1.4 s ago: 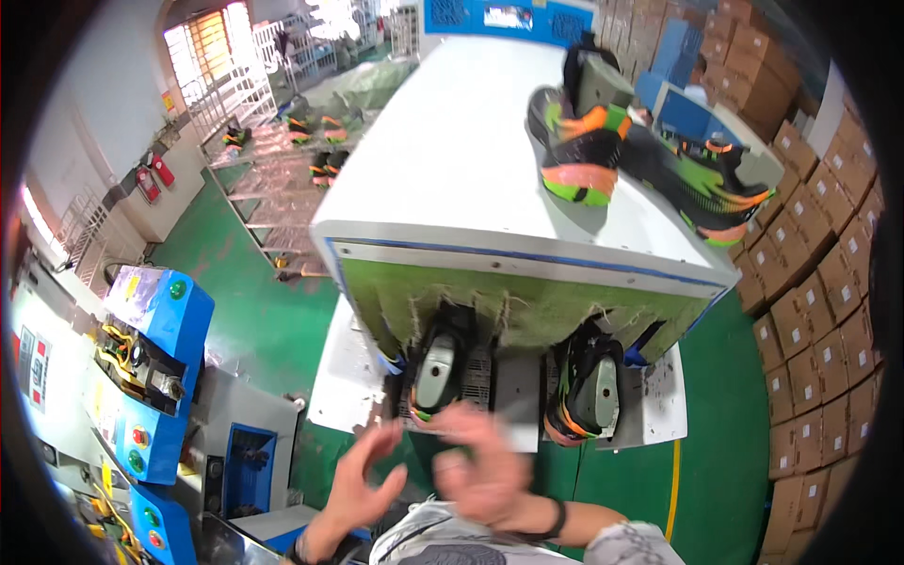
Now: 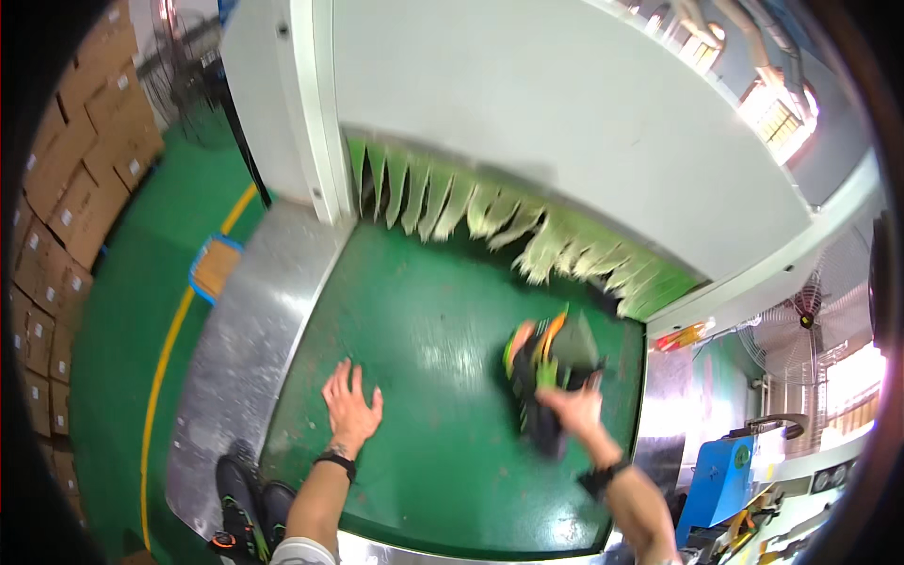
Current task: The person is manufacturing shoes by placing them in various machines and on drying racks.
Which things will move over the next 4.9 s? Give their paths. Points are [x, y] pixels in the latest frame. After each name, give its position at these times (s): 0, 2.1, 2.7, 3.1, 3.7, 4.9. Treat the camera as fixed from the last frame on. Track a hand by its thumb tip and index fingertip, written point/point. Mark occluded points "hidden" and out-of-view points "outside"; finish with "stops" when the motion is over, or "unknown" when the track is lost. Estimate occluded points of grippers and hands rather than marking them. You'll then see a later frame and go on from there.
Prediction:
black, green and orange sneaker: [548, 379] [759, 546] [749, 508] [752, 508] [769, 528] [769, 528]
black, green and orange sneaker: hidden [725, 442] [567, 542] [547, 556] outside [358, 560]
left hand: [376, 392]/[354, 366] [715, 465]/[728, 442] outside/[530, 547] outside outside [420, 505]/[406, 454]
right hand: [541, 395]/[581, 367] [747, 561]/[746, 556] [752, 507]/[754, 512] [756, 503]/[756, 511] outside [538, 525]/[548, 502]

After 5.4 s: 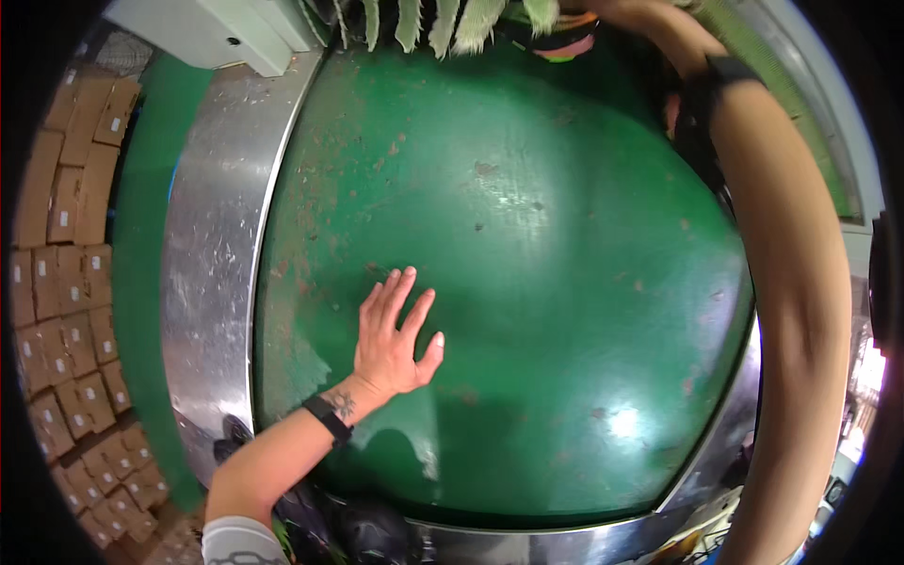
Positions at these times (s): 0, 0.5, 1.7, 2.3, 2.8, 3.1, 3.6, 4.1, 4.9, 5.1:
black, green and orange sneaker: [558, 31] [534, 373] outside outside outside outside stops
black, green and orange sneaker: outside outside outside outside outside outside outside outside [530, 558] [527, 545]
left hand: [424, 336]/[419, 291] [393, 333]/[383, 292] outside outside outside outside outside outside outside [396, 561]/[365, 538]
right hand: [550, 20]/[551, 10] [551, 357]/[562, 330] outside outside outside outside outside outside outside outside/[531, 552]

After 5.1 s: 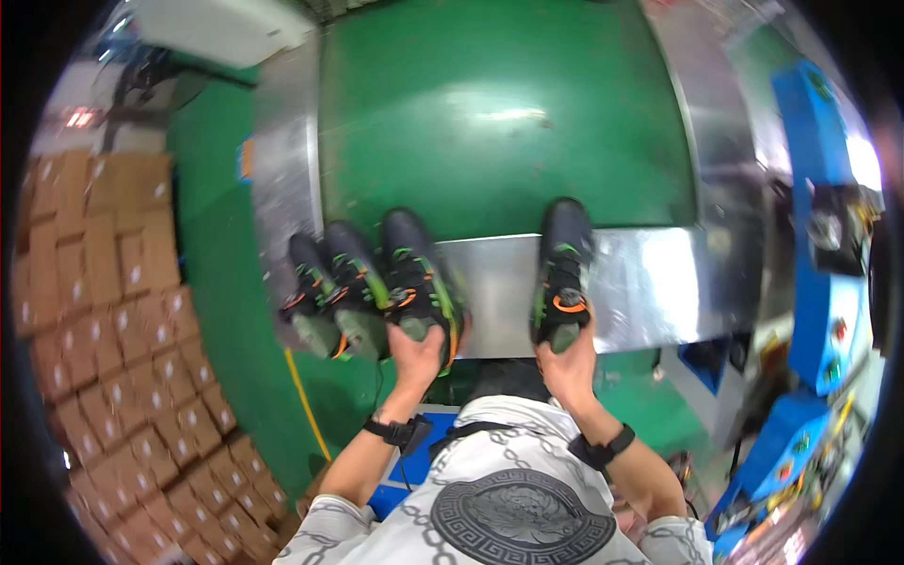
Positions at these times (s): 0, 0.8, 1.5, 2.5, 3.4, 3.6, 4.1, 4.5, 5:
black, green and orange sneaker: [418, 287] [581, 528] outside stops
black, green and orange sneaker: [564, 275] outside outside stops
left hand: [436, 338]/[402, 312] [543, 538]/[591, 514] outside outside outside outside outside outside [631, 535]/[630, 539]
right hand: [549, 344]/[581, 305] outside outside outside outside outside outside outside outside

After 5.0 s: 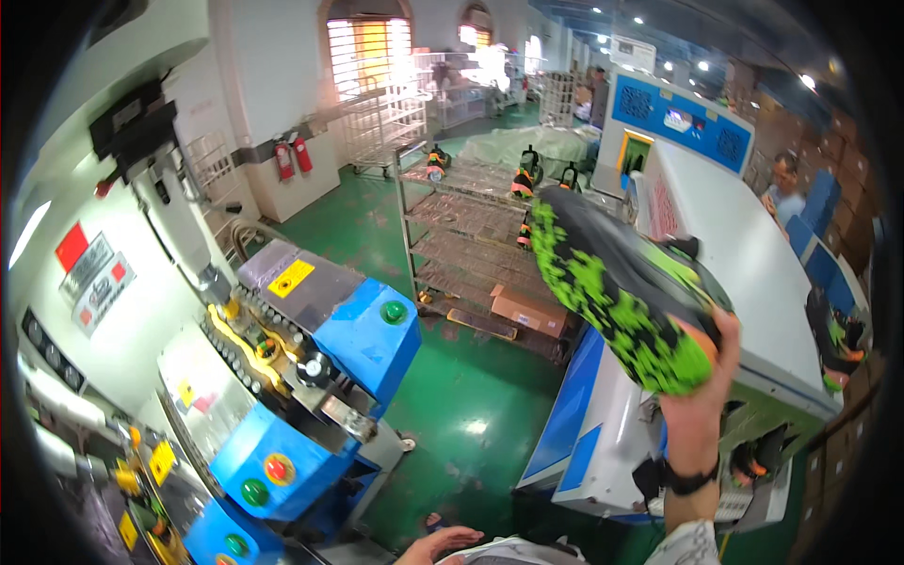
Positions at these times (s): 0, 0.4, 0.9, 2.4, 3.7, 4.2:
black, green and orange sneaker: [629, 290] [499, 299] [581, 213] [602, 202] stops
black, green and orange sneaker: [527, 172] [527, 172] [527, 172] [527, 172] [535, 170] [533, 198]
left hand: [469, 559]/[475, 532] [419, 540]/[424, 528] [440, 429]/[440, 424] [421, 534]/[418, 535] [475, 357]/[465, 368] [477, 351]/[470, 359]
right hand: [725, 316]/[696, 296] [522, 303]/[529, 297] [580, 229]/[592, 227] [405, 346]/[399, 333] [522, 184]/[543, 181] [536, 208]/[537, 206]

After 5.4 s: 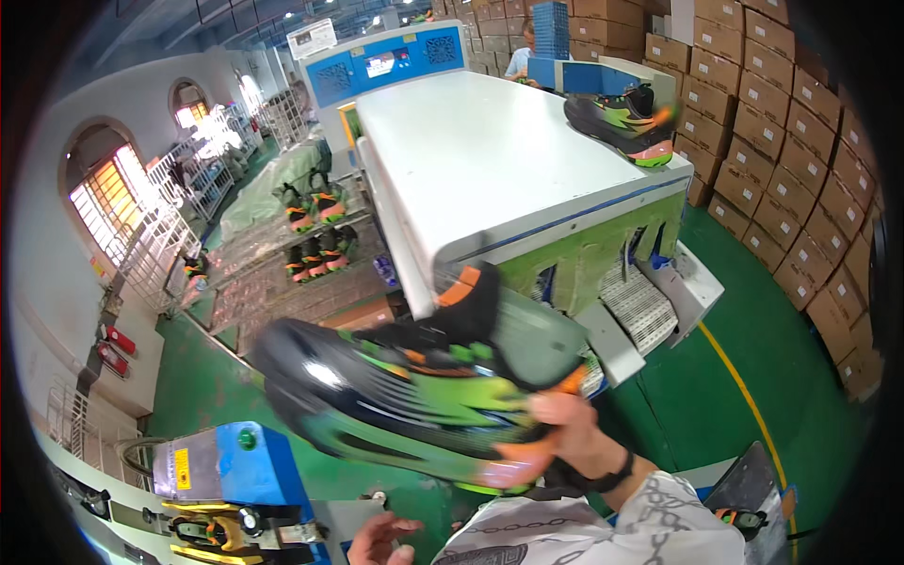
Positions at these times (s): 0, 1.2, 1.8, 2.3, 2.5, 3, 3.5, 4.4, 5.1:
black, green and orange sneaker: [624, 124] [649, 123] [715, 159] [796, 222] [725, 292] [660, 277] [675, 297] hidden hidden
black, green and orange sneaker: [424, 388] [563, 316] [563, 316] [563, 316] [563, 316] [563, 316] [563, 316] hidden hidden
left hand: [412, 547]/[393, 513] [503, 454]/[504, 437] [510, 454]/[511, 437] [522, 456]/[526, 442] [528, 461]/[529, 448] [565, 467]/[570, 450] [584, 455]/[592, 449] outside outside
right hand: [538, 414]/[507, 374] [667, 147]/[680, 121] [700, 196]/[694, 156] [779, 286]/[771, 247] [716, 349]/[732, 319] [633, 317]/[646, 283] [636, 465]/[644, 457] unknown

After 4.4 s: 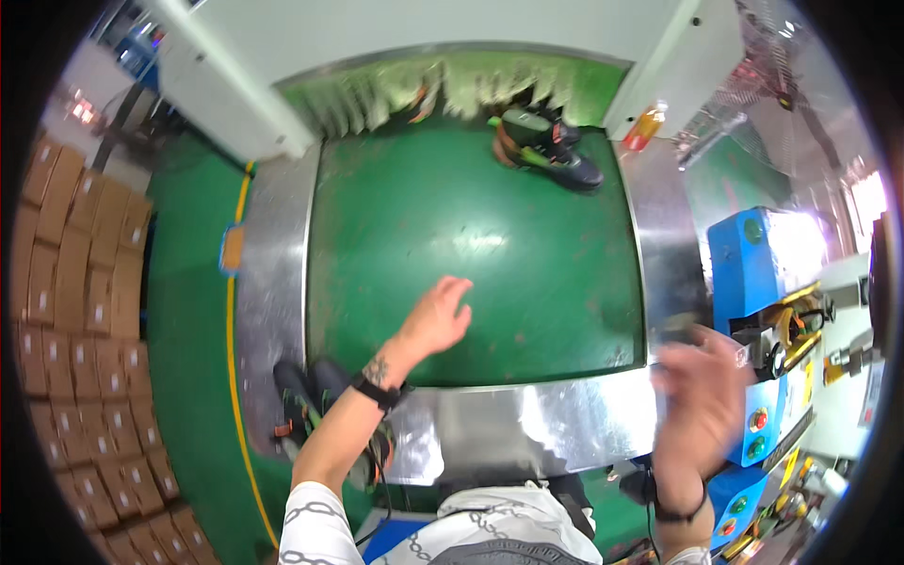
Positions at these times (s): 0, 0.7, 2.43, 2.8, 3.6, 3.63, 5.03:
black, green and orange sneaker: hidden hidden [813, 302] [639, 215] [592, 380] [600, 386] [409, 421]
black, green and orange sneaker: [544, 148] [527, 168] [792, 436] [811, 326] [804, 308] [808, 316] [817, 333]
left hand: [467, 311]/[466, 285] [417, 249]/[409, 227] [812, 287]/[819, 284] [560, 303]/[572, 281] [580, 419]/[571, 401] [588, 418]/[580, 396] [419, 446]/[391, 419]
right hand: [682, 369]/[690, 336] [529, 197]/[534, 187] [772, 488]/[771, 472] [813, 337]/[808, 332] [803, 297]/[806, 311] [802, 297]/[807, 311] [630, 423]/[630, 406]

